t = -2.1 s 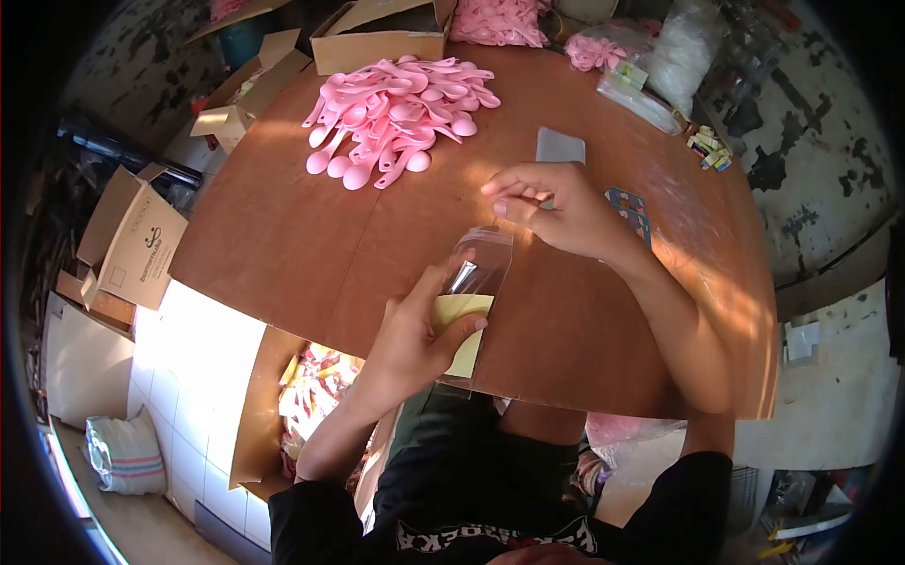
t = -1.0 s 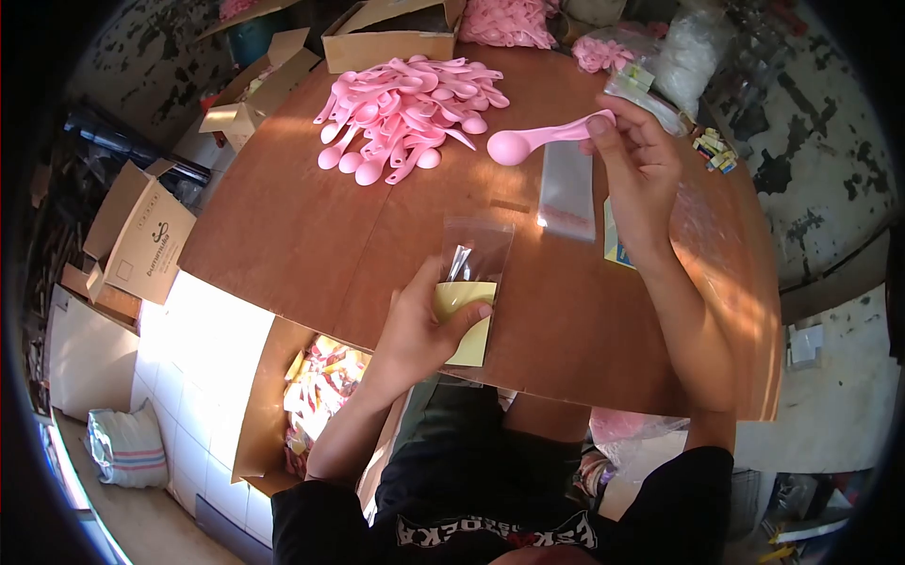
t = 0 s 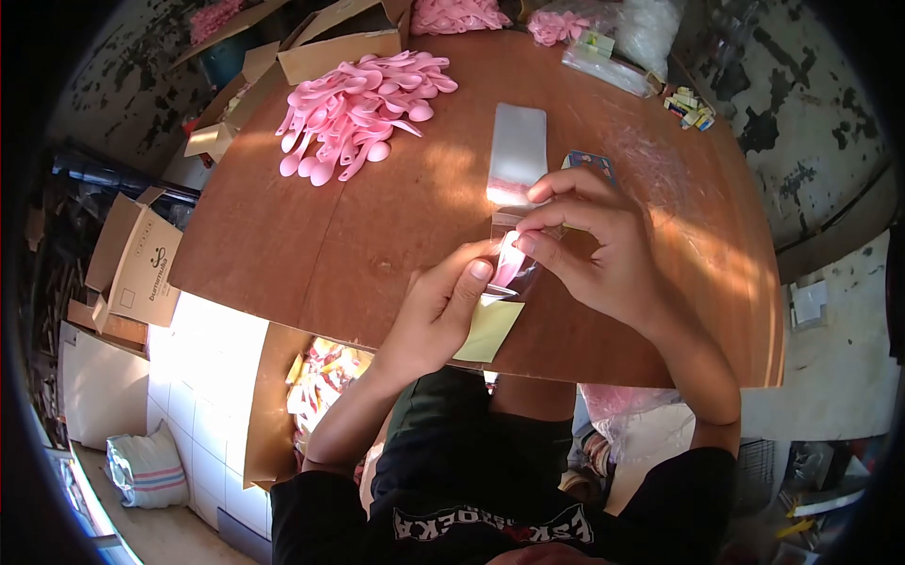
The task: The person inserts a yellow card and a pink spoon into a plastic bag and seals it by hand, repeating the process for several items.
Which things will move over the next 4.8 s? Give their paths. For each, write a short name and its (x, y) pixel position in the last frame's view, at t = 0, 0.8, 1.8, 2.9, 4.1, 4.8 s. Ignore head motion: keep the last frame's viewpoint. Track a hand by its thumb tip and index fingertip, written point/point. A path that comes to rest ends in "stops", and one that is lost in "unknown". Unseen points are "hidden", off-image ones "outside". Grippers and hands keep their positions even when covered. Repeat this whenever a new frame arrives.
clear plastic bag: (498, 287) (517, 321) (518, 275) (500, 278) (505, 295) (486, 295)
yellow card with printed front: (488, 329) (500, 346) (516, 317) (498, 298) (499, 306) (486, 305)
pink plastic spoon: (508, 266) (524, 319) (547, 281) (518, 255) (521, 264) (508, 259)
left hand: (483, 262)/(505, 242) (490, 318)/(527, 277) (500, 277)/(477, 193) (476, 245)/(484, 226) (469, 263)/(480, 259) (469, 297)/(464, 229)
right hand: (528, 239)/(530, 226) (572, 275)/(578, 271) (550, 253)/(546, 230) (529, 246)/(521, 233) (549, 268)/(540, 263) (520, 299)/(520, 256)

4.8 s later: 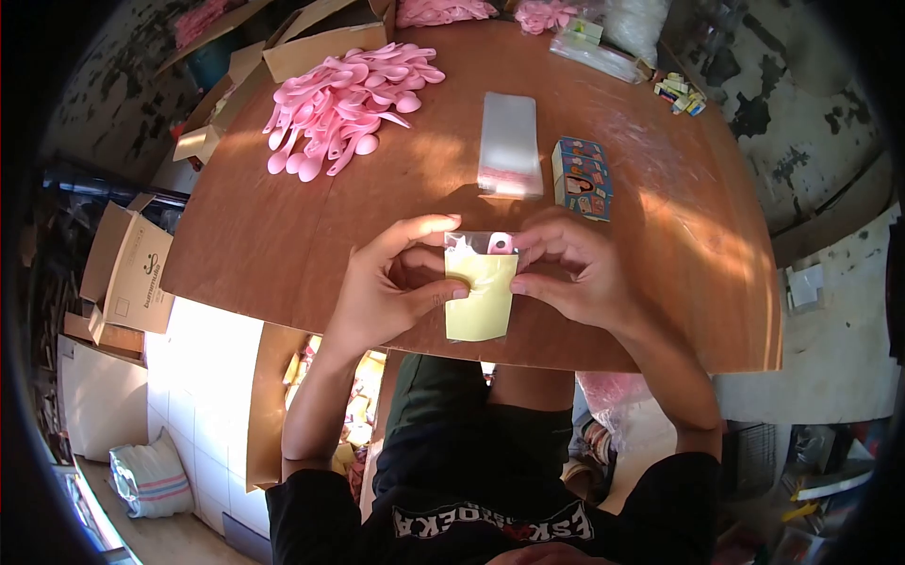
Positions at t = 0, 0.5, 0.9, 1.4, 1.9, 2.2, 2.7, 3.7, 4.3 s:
pile of pink spoons: (345, 103) (345, 103) (345, 103) (345, 103) (354, 94) (359, 90) (367, 82) (420, 92) (421, 84)
left hand: (462, 288)/(454, 218) (324, 397)/(332, 373) (217, 238)/(235, 228) (292, 57)/(289, 62) (318, 61)/(327, 59) (324, 62)/(336, 57) (342, 55)/(356, 52) (388, 67)/(400, 56) (329, 55)/(324, 59)
right hand: (515, 288)/(513, 244) (530, 299)/(519, 271) (516, 296)/(509, 284) (523, 295)/(519, 283) (523, 296)/(517, 283) (521, 295)/(515, 282) (509, 298)/(507, 287) (513, 300)/(511, 293) (515, 299)/(512, 292)

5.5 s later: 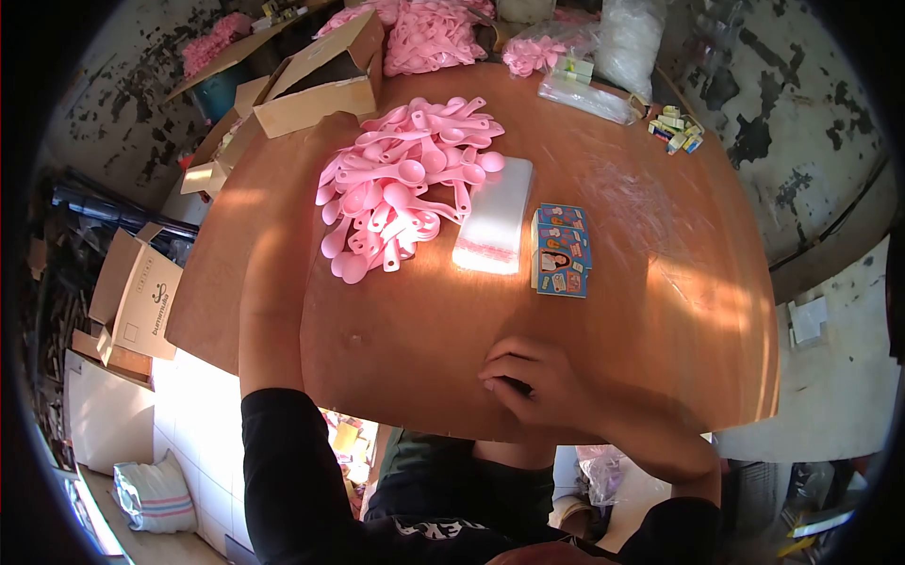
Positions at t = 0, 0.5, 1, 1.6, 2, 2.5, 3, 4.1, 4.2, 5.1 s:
clear plastic bag: (493, 215) (493, 215) (486, 218) (487, 216) (488, 218) (497, 219) (495, 227) (466, 259) (451, 275) (456, 378)
yellow card with printed front: (563, 251) (563, 251) (563, 251) (563, 251) (563, 251) (563, 251) (563, 251) (560, 245) (563, 243) (528, 277)
left hand: (366, 136)/(355, 133) (343, 136)/(345, 134) (346, 187)/(355, 163) (311, 154)/(314, 152) (321, 161)/(314, 142) (461, 265)/(467, 230) (471, 252)/(478, 202) (453, 289)/(453, 267) (435, 295)/(430, 270) (466, 363)/(473, 333)
right hand: (491, 380)/(486, 376) (489, 377)/(484, 370) (487, 238)/(488, 229) (506, 234)/(497, 229) (502, 227)/(499, 219) (498, 236)/(495, 236) (490, 228)/(486, 225) (555, 295)/(553, 266) (562, 295)/(558, 268) (560, 305)/(564, 279)

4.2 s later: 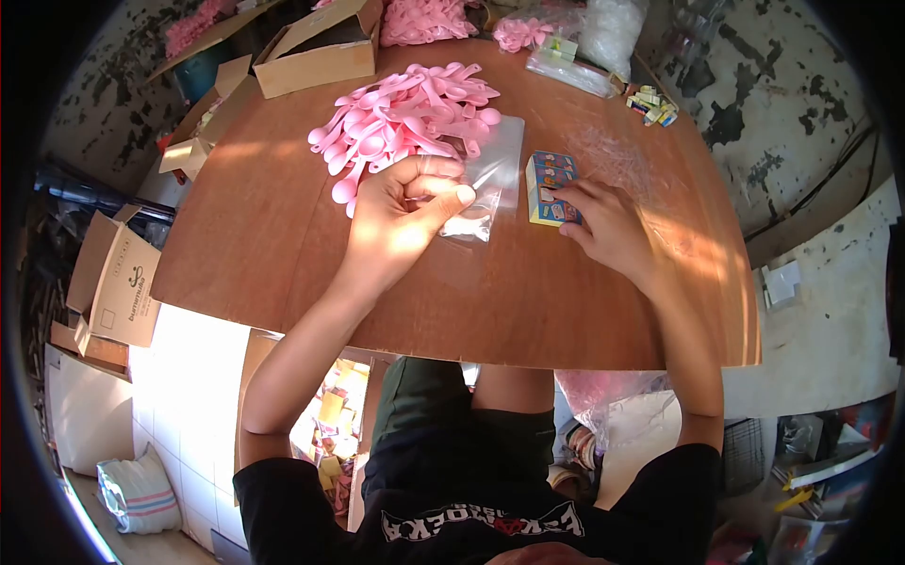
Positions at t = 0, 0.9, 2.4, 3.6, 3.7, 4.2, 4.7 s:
clear plastic bag: (464, 198) (473, 291) (431, 292) (430, 295) (433, 295) (457, 296) (503, 302)
yellow card with printed front: (554, 189) (530, 207) (449, 340) (445, 339) (444, 338) (461, 337) (491, 338)
pink plastic spoon: hidden hidden hidden (441, 78) (441, 72) (559, 136) (549, 210)
left hand: (464, 195)/(456, 176) (492, 258)/(496, 233) (451, 324)/(432, 279) (452, 321)/(436, 278) (451, 320)/(436, 277) (475, 320)/(462, 274) (514, 330)/(505, 276)
right hand: (563, 219)/(559, 195) (579, 193)/(579, 175) (453, 163)/(437, 158) (429, 85)/(441, 81) (431, 74)/(441, 74) (557, 113)/(534, 106) (547, 203)/(574, 133)

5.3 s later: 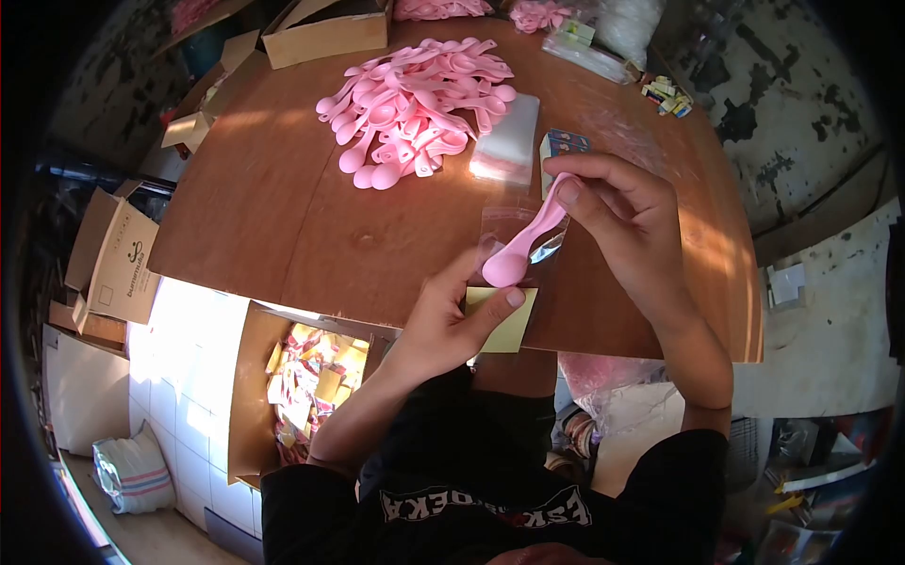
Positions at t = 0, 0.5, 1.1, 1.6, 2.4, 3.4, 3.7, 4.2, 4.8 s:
clear plastic bag: (512, 277) (513, 276) (528, 244) (549, 266) (529, 215) (531, 203) (524, 218) (513, 241) (507, 245)
yellow card with printed front: (499, 319) (507, 314) (512, 287) (508, 275) (504, 257) (516, 233) (513, 245) (510, 254) (505, 254)
pink plastic spoon: (534, 232) (520, 267) (525, 239) (516, 232) (501, 221) (510, 183) (507, 194) (505, 205) (502, 213)
left hand: (519, 294)/(517, 261) (529, 302)/(520, 238) (534, 216)/(537, 176) (532, 240)/(542, 217) (502, 187)/(500, 164) (531, 200)/(525, 157) (522, 204)/(521, 172) (487, 195)/(501, 185) (472, 209)/(490, 211)
right hand: (557, 190)/(546, 159) (535, 238)/(530, 222) (579, 178)/(559, 159) (575, 222)/(580, 207) (673, 160)/(668, 138) (560, 171)/(556, 150) (556, 191)/(546, 174) (554, 203)/(545, 195) (555, 222)/(534, 217)

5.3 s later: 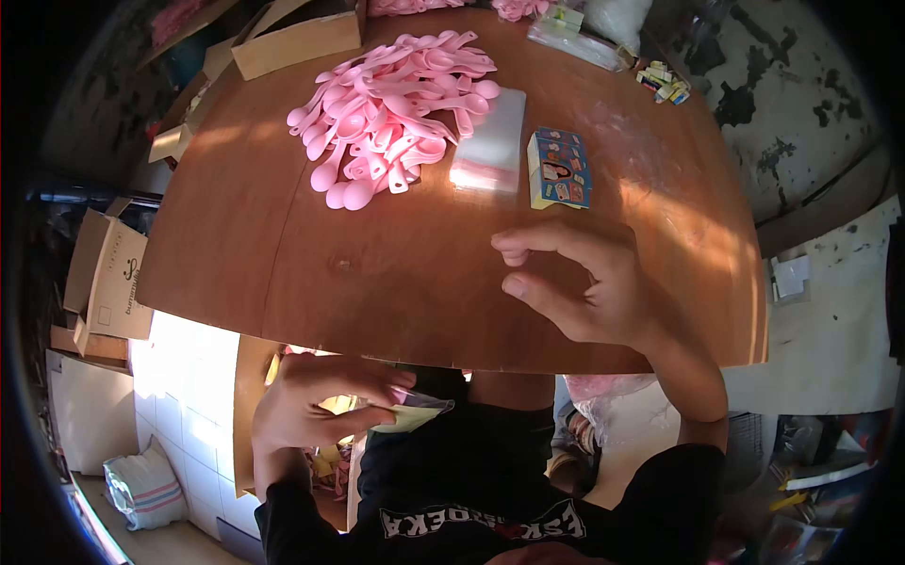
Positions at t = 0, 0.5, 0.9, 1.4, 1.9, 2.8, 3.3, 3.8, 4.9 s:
clear plastic bag: (489, 140) (487, 147) (498, 241) (433, 255) (435, 268) (412, 322) (423, 293) (416, 251) (398, 290)
yellow card with printed front: (561, 168) (561, 168) (561, 168) (564, 166) (566, 149) (442, 272) (423, 312) (408, 299) (398, 336)
left hand: (386, 414)/(395, 392) (390, 457)/(406, 427) (440, 287)/(455, 228) (420, 262)/(432, 242) (426, 249)/(432, 238) (431, 299)/(442, 287) (447, 294)/(451, 273) (444, 245)/(452, 204) (419, 310)/(405, 265)
right hand: (508, 282)/(502, 253) (495, 162)/(497, 160) (496, 255)/(497, 248) (574, 194)/(574, 168) (597, 161)/(595, 147) (490, 242)/(491, 227) (476, 312)/(457, 290) (446, 274)/(432, 260) (423, 93)/(414, 82)

